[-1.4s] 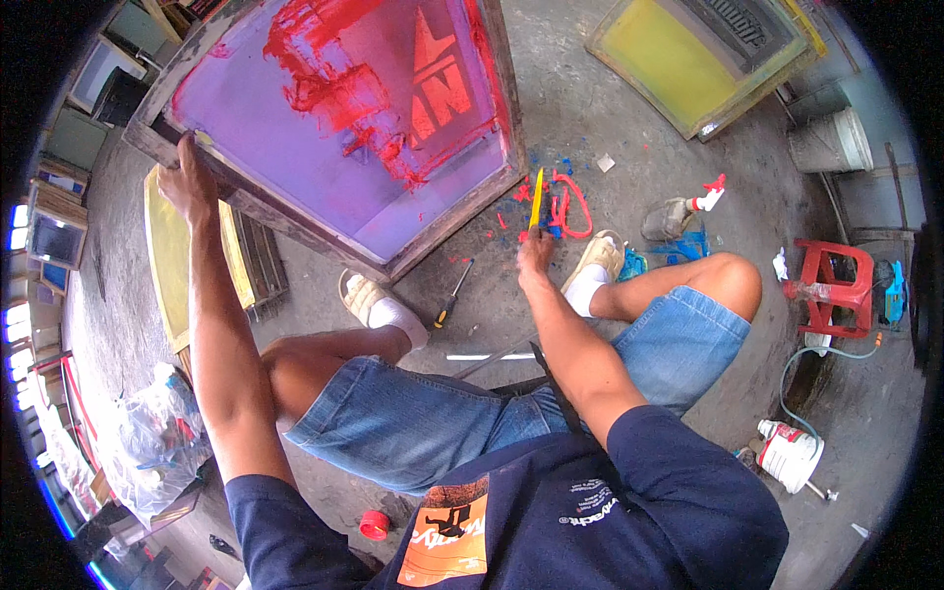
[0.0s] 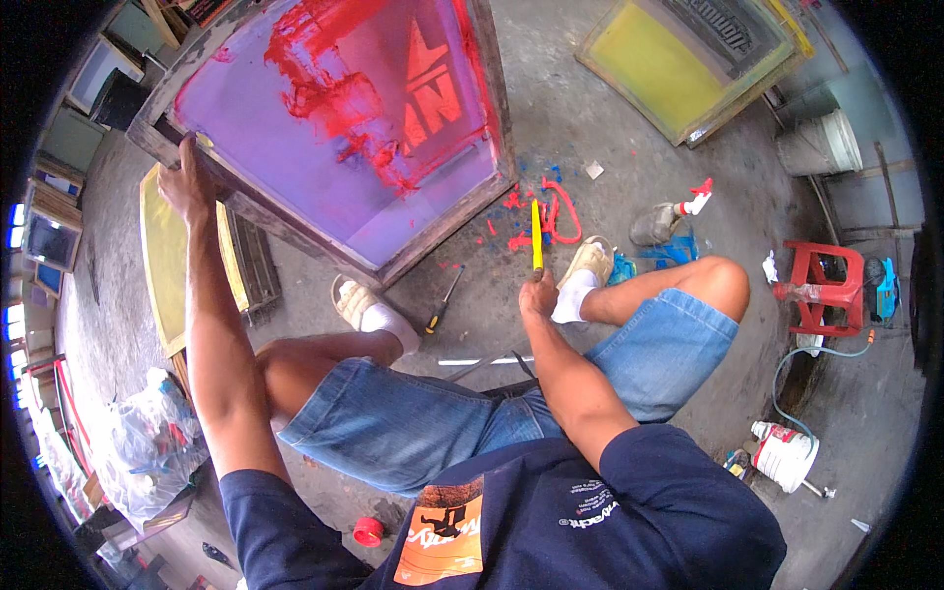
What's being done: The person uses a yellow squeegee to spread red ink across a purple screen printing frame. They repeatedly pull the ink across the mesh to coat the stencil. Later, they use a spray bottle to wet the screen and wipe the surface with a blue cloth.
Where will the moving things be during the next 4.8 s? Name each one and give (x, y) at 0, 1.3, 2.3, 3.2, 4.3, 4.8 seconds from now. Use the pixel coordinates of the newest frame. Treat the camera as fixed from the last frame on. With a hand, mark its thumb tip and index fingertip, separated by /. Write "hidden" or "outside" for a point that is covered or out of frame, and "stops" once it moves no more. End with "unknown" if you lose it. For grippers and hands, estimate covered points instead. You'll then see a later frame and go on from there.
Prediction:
yellow ink spatula: (535, 239) (534, 244) (425, 218) (438, 225) (422, 207) (443, 218)
right hand: (532, 274)/(537, 272) (531, 278)/(541, 275) (457, 254)/(455, 273) (466, 266)/(475, 281) (462, 234)/(469, 241) (466, 252)/(478, 268)

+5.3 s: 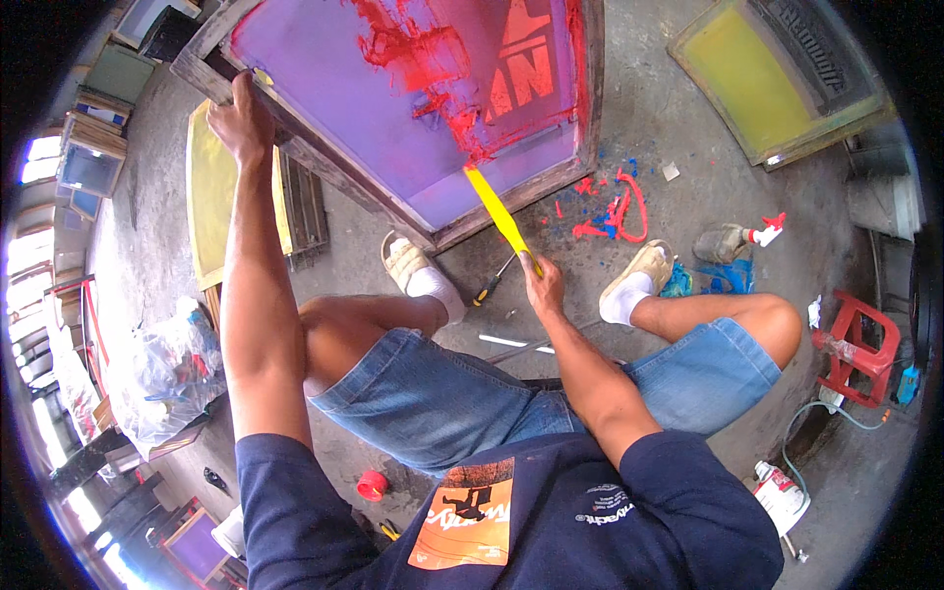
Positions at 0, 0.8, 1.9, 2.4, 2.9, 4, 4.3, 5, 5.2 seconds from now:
yellow ink spatula: (499, 214) (505, 213) (476, 212) (531, 179) (511, 195) (508, 195) (511, 196) (562, 166) (573, 170)
left hand: (250, 76)/(245, 81) (253, 76)/(247, 84) (242, 80)/(245, 99) (238, 100)/(244, 108) (243, 98)/(245, 106) (246, 91)/(249, 101) (244, 89)/(248, 98) (251, 91)/(247, 96) (253, 86)/(250, 91)
right hand: (523, 250)/(534, 269) (528, 253)/(535, 271) (510, 252)/(519, 264) (532, 221)/(530, 211) (515, 235)/(516, 224) (510, 228)/(504, 222) (512, 230)/(507, 220) (558, 199)/(562, 188) (560, 199)/(573, 184)

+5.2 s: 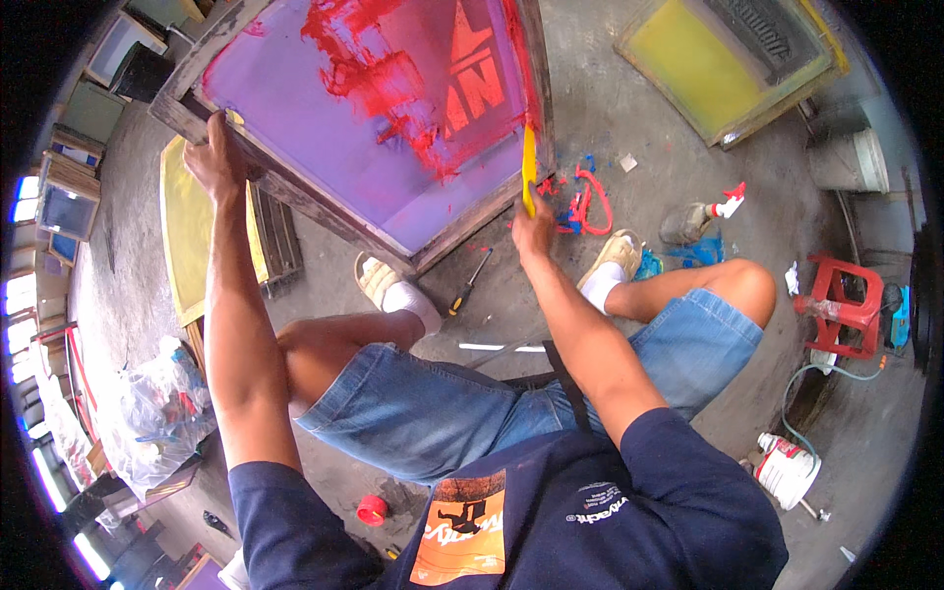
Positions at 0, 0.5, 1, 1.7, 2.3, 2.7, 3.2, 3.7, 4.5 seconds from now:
yellow ink spatula: (529, 170) (546, 177) (544, 86) (551, 194) (561, 191) (557, 201) (574, 209) (552, 232) (560, 197)
right hand: (520, 199)/(531, 183) (545, 215)/(553, 194) (553, 135)/(564, 122) (558, 222)/(557, 218) (577, 213)/(579, 207) (594, 211)/(592, 205) (578, 249)/(583, 224) (538, 280)/(554, 255) (579, 218)/(580, 210)

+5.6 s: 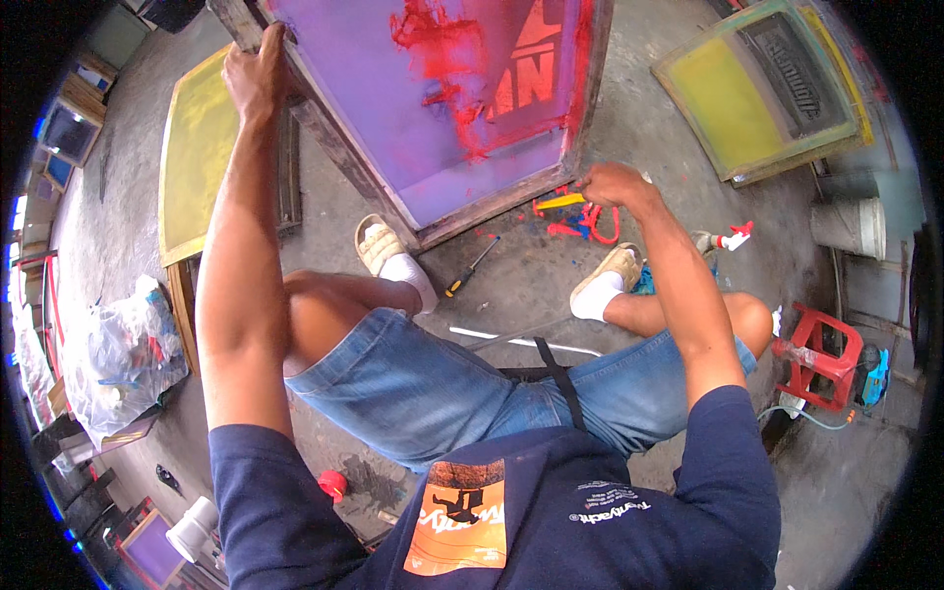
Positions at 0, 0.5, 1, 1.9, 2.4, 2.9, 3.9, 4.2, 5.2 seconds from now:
yellow ink spatula: (562, 201) (545, 163) (589, 201) (547, 199) (584, 189) (592, 212) (558, 221) (562, 93) (569, 76)
purple screen printing frame: (434, 74) (434, 70) (439, 69) (429, 73) (433, 63) (429, 47) (423, 32) stops
left hand: (281, 26)/(266, 43) (278, 31)/(261, 46) (282, 26)/(270, 38) (275, 28)/(258, 44) (267, 48)/(269, 34) (254, 42)/(238, 57) (253, 33)/(249, 43) stops
right hand: (589, 192)/(585, 187) (581, 176)/(570, 165) (602, 230)/(607, 222) (577, 211)/(574, 203) (590, 209)/(585, 211) (581, 240)/(591, 235) (544, 258)/(552, 250) (565, 150)/(560, 139) (569, 134)/(581, 125)

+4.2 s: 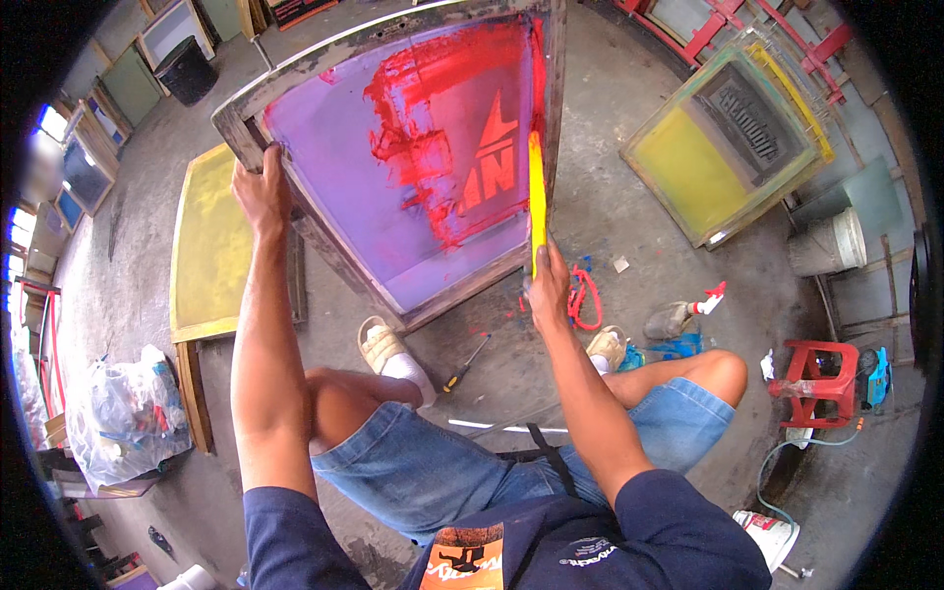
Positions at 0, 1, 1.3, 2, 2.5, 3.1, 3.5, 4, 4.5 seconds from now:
yellow ink spatula: (537, 199) (544, 184) (542, 184) (559, 182) (554, 166) (610, 440) (611, 420) hidden hidden
purple screen printing frame: (413, 155) (414, 152) (416, 150) (413, 152) (424, 161) (378, 163) (374, 157) (358, 162) (448, 140)
spray bottle with red and white nozzle: (676, 317) (676, 317) (676, 317) (676, 317) (676, 317) (676, 317) (676, 317) (679, 308) (736, 239)
left hand: (273, 145)/(267, 152) (276, 145)/(270, 150) (278, 145)/(270, 151) (279, 145)/(273, 150) (273, 156)/(267, 152) (217, 149)/(216, 125) (231, 135)/(226, 133) (215, 153)/(197, 138) (269, 140)/(268, 141)
right hand: (542, 253)/(538, 242) (545, 237)/(556, 227) (529, 228)/(532, 218) (567, 202)/(561, 196) (614, 199)/(610, 177) (617, 455)/(624, 458) (639, 416)/(655, 422) (691, 279)/(703, 277) (732, 200)/(745, 172)

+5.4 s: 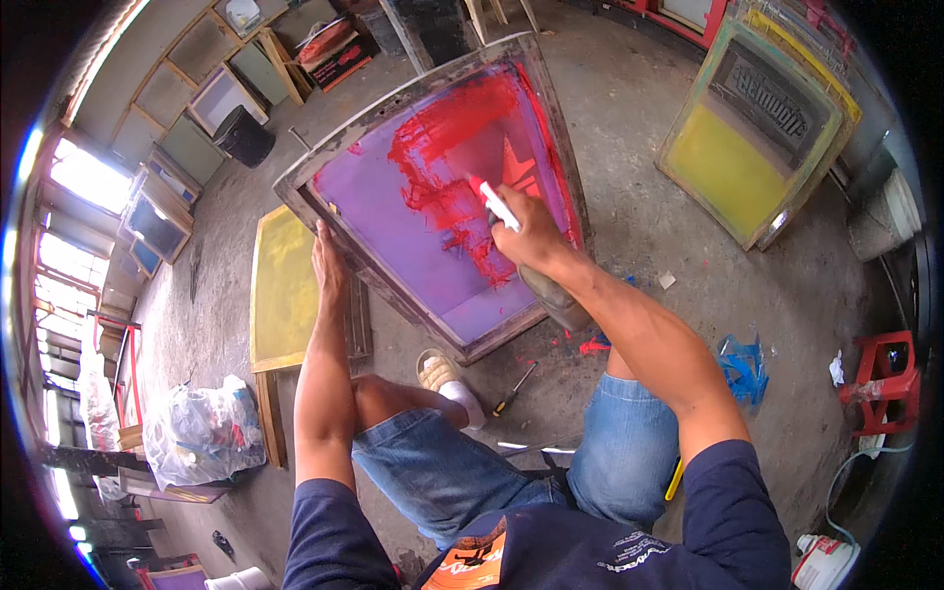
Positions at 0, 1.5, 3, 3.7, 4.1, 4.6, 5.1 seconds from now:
purple screen printing frame: (443, 192) (449, 208) (450, 213) (446, 219) (452, 214) (453, 205) (448, 199)
spray bottle with red and white nozzle: (540, 273) (569, 340) (591, 274) (538, 276) (577, 308) (579, 349) (590, 342)
left hand: (319, 221)/(336, 222) (306, 224)/(323, 221) (301, 235)/(325, 235) (309, 235)/(329, 238) (316, 232)/(334, 234) (301, 244)/(324, 243) (306, 241)/(328, 243)
right hand: (506, 220)/(498, 203) (543, 302)/(540, 288) (575, 216)/(575, 203) (512, 228)/(501, 201) (552, 265)/(546, 245) (555, 308)/(551, 295) (577, 301)/(576, 285)

